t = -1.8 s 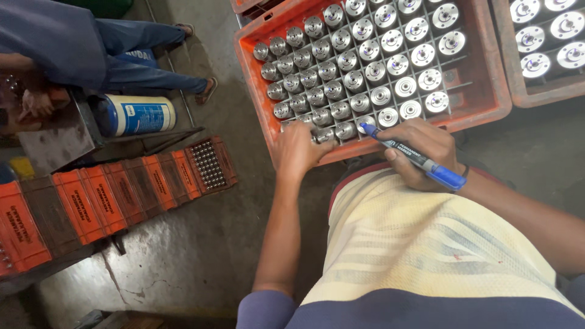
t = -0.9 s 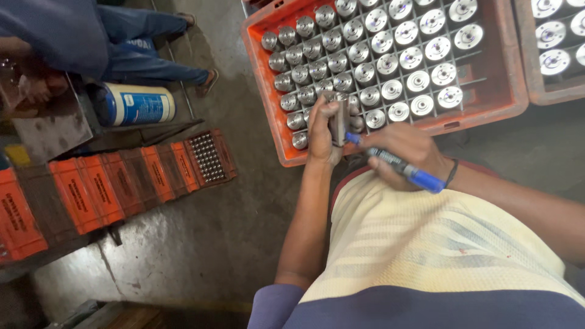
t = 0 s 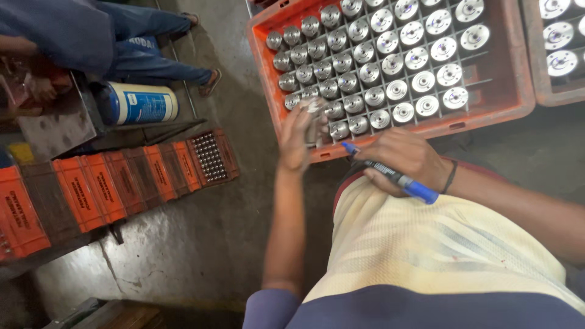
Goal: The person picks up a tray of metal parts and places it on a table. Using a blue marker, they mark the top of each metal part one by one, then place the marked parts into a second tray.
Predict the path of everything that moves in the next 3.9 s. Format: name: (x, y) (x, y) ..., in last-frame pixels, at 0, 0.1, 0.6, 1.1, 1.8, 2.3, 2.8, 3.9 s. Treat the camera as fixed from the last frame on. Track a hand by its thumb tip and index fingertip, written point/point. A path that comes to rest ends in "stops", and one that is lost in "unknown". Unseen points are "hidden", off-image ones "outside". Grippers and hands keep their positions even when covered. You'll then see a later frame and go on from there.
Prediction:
blue permanent marker: (390, 173) (389, 158) (386, 173) (402, 157) (382, 162) (385, 167) (399, 151) (384, 163)
steel cylinder part: (314, 122) (334, 122) (331, 129) hidden hidden hidden hidden hidden
steel cylinder part: (292, 101) (292, 101) (292, 101) (292, 101) (332, 117) (324, 121) hidden hidden
left hand: (308, 114)/(320, 103) (321, 112)/(337, 107) (322, 114)/(331, 107) (303, 119)/(295, 115) (320, 104)/(335, 95) (314, 101)/(320, 94) (313, 103)/(294, 89) (323, 99)/(330, 90)
right hand: (372, 162)/(364, 149) (367, 161)/(358, 148) (367, 164)/(360, 153) (380, 151)/(374, 139) (361, 157)/(354, 145) (363, 161)/(356, 149) (377, 145)/(370, 133) (367, 154)/(360, 143)

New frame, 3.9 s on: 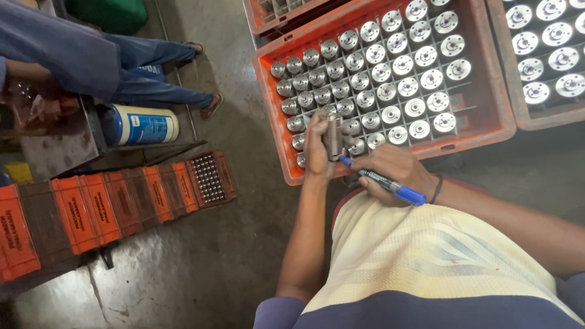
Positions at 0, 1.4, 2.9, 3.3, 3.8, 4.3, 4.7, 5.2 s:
blue permanent marker: (383, 181) (397, 171) (406, 170) (423, 161) (428, 158) (413, 176) (414, 177) (446, 154)
steel cylinder part: hidden hidden (353, 129) (341, 110) hidden hidden hidden hidden
steel cylinder part: hidden hidden hidden hidden hidden (360, 119) (364, 128) (361, 100)
left hand: (324, 122)/(331, 114) (339, 118)/(346, 110) (350, 113)/(355, 107) (351, 113)/(336, 94) (370, 105)/(351, 97) (348, 91)/(372, 95) (366, 105)/(372, 99) (370, 108)/(357, 92)
right hand: (367, 173)/(360, 163) (375, 166)/(371, 154) (384, 163)/(380, 151) (402, 153)/(398, 141) (405, 149)/(401, 136) (394, 166)/(391, 154) (399, 162)/(395, 150) (423, 144)/(421, 131)

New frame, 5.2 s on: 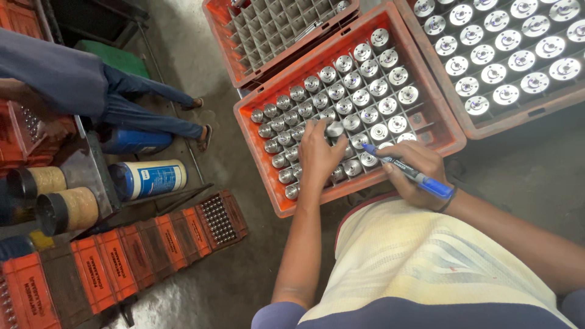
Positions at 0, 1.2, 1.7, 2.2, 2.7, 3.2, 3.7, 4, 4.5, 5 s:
blue permanent marker: (408, 170) (403, 179) (447, 139) (438, 146) (435, 155) (439, 126) (413, 139) (426, 127) (432, 115) (437, 108)
steel cylinder part: hidden hidden hidden hidden hidden hidden (364, 106) (363, 109) (349, 87) (352, 74)
left hand: (343, 137)/(329, 124) (351, 123)/(354, 118) (380, 121)/(359, 113) (363, 103)/(383, 101) (372, 106)/(370, 105) (370, 103)/(350, 97) (350, 91)/(364, 87) (361, 95)/(361, 89) (363, 88)/(349, 81) (320, 64)/(317, 67)
right hand: (387, 163)/(382, 152) (387, 169)/(379, 159) (424, 131)/(417, 123) (413, 147)/(407, 135) (414, 151)/(406, 140) (414, 121)/(409, 111) (397, 130)/(389, 117) (399, 131)/(392, 121) (406, 112)/(401, 101) (410, 103)/(405, 94)

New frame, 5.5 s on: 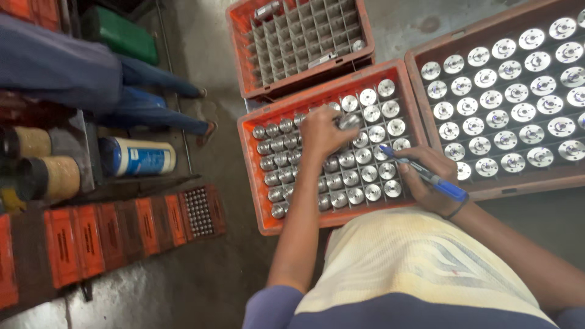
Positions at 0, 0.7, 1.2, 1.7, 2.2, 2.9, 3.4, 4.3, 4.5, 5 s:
blue permanent marker: (423, 173) (400, 181) (409, 176) (424, 165) (404, 178) (398, 177) (409, 167) (407, 168) (392, 181) (397, 172)
steel cylinder part: (348, 122) (354, 146) (350, 124) hidden hidden hidden hidden hidden hidden hidden
steel cylinder part: (349, 103) (349, 103) (349, 103) (342, 100) (357, 133) (353, 138) (349, 103) stops
steel cylinder part: (333, 108) (333, 108) (333, 108) (333, 108) (333, 108) (333, 108) (333, 108) (339, 129) (349, 138) (348, 146)
left hand: (354, 127)/(339, 118) (351, 132)/(355, 130) (357, 127)/(348, 115) (351, 106)/(336, 96) (343, 115)/(365, 118) (356, 128)/(356, 122) (349, 115)/(329, 106) (328, 117)/(344, 111) (340, 123)/(353, 121) (348, 129)/(347, 122)
right hand: (402, 163)/(398, 153) (380, 177)/(376, 166) (388, 168)/(386, 157) (402, 157)/(398, 145) (382, 172)/(378, 162) (379, 169)/(376, 159) (389, 161)/(384, 152) (384, 162)/(379, 153) (372, 172)/(365, 163) (372, 171)/(367, 161)

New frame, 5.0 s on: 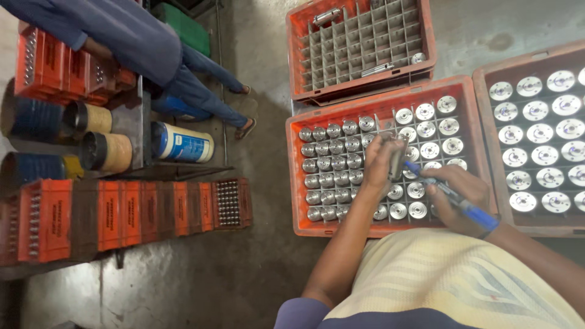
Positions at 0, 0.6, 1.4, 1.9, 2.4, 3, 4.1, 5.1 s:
blue permanent marker: (452, 195) (457, 193) (463, 190) (440, 208) (431, 211) (446, 200) (428, 210) (447, 197)
steel cylinder part: (396, 160) (375, 122) (384, 122) stops
steel cylinder part: (367, 123) (366, 124) (366, 125) (373, 150) (389, 161) (358, 129) (367, 125) (367, 125)
left hand: (398, 143)/(398, 136) (383, 128)/(373, 110) (377, 131)/(360, 122) (361, 132)/(380, 130) (382, 143)/(398, 144) (367, 131)/(356, 122) (362, 136)/(371, 129) (377, 147)/(366, 134)
right hand: (422, 190)/(418, 179) (434, 185)/(430, 172) (439, 181)/(434, 171) (420, 196)/(415, 186) (415, 197)/(409, 186) (422, 193)/(417, 181) (410, 199)/(406, 187) (425, 189)/(422, 177)

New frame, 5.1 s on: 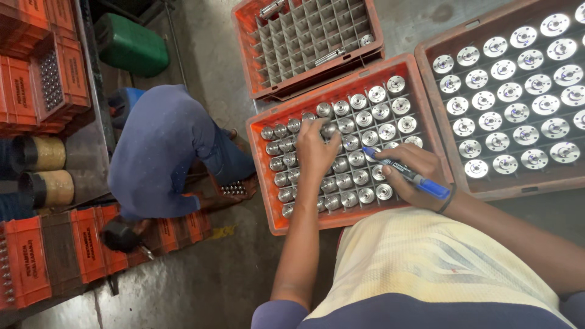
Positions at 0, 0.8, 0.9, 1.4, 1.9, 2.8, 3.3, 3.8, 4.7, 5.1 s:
blue permanent marker: (406, 173) (402, 179) (394, 190) (408, 172) (389, 191) (407, 175) (382, 196) (390, 187) (373, 202) (375, 197)
steel cylinder part: hidden (352, 143) (353, 146) (345, 123) hidden hidden hidden hidden hidden hidden
steel cylinder part: hidden hidden hidden hidden hidden hidden (328, 143) (343, 156) hidden hidden
steel cylinder part: hidden hidden hidden hidden hidden hidden hidden hidden (316, 156) (334, 163)
left hand: (339, 133)/(327, 121) (345, 127)/(355, 125) (352, 130)/(352, 124) (344, 136)/(339, 128) (328, 128)/(343, 121) (350, 159)/(331, 139) (322, 137)/(330, 127) (339, 143)/(341, 135) (301, 145)/(313, 137) (326, 149)/(327, 140)
right hand: (384, 169)/(380, 157) (378, 180)/(371, 171) (378, 180)/(373, 171) (387, 166)/(383, 156) (373, 182)/(368, 171) (384, 168)/(380, 158) (367, 188)/(361, 179) (368, 187)/(360, 178) (358, 196)/(348, 184) (359, 190)/(351, 182)

